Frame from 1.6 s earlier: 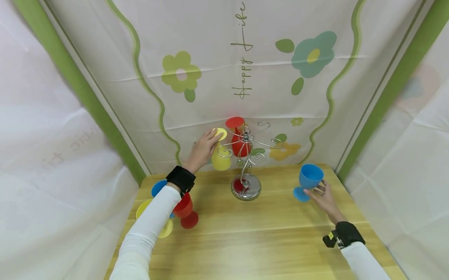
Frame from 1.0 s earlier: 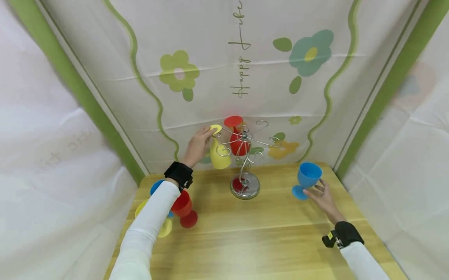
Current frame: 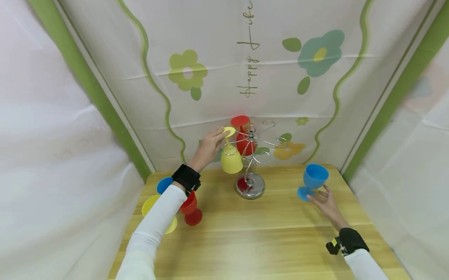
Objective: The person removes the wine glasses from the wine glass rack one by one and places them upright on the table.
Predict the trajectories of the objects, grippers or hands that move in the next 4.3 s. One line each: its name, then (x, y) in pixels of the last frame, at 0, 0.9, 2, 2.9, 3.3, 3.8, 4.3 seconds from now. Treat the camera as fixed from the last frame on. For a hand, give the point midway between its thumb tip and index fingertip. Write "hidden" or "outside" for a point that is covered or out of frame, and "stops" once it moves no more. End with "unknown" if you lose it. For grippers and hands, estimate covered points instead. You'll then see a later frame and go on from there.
yellow plastic wine glass: (231, 156) (235, 174) (248, 189) (255, 194) (267, 192) (292, 193) (299, 192)
left hand: (227, 136) (210, 167) (234, 202) (238, 210) (231, 203) (223, 204) (222, 214)
right hand: (321, 192) (307, 203) (258, 193) (259, 192) (271, 189) (297, 189) (305, 189)

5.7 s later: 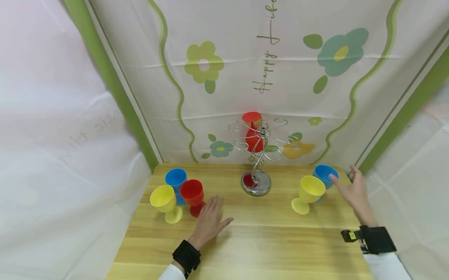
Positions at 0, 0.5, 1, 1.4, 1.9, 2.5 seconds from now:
right hand: (346, 171) (332, 125) (277, 116) (265, 128) (263, 124) (262, 123)

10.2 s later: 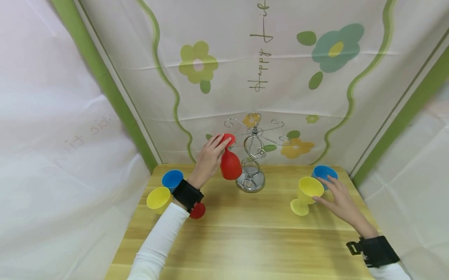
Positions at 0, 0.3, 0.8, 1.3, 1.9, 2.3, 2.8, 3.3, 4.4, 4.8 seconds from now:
red plastic wine glass: (231, 162) (230, 160) (237, 157) (244, 163) (245, 177) (245, 179) (236, 179) (239, 186) (241, 192) (253, 180)
left hand: (227, 144) (227, 141) (236, 138) (242, 145) (230, 148) (216, 160) (217, 187) (220, 197) (222, 203) (221, 199)
right hand: (319, 190) (319, 191) (321, 192) (319, 193) (312, 190) (304, 183) (272, 183) (248, 188) (240, 193) (254, 179)

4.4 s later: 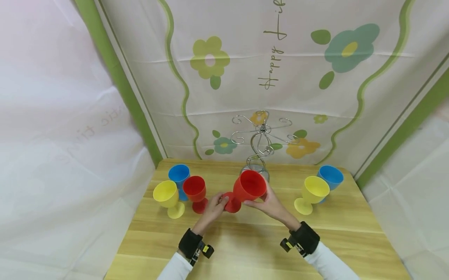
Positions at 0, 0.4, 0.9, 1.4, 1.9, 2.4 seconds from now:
red plastic wine glass: (248, 189) (260, 178) (305, 159) (371, 164) (384, 192) (348, 201)
right hand: (248, 189) (262, 177) (310, 156) (382, 164) (392, 191) (357, 200)

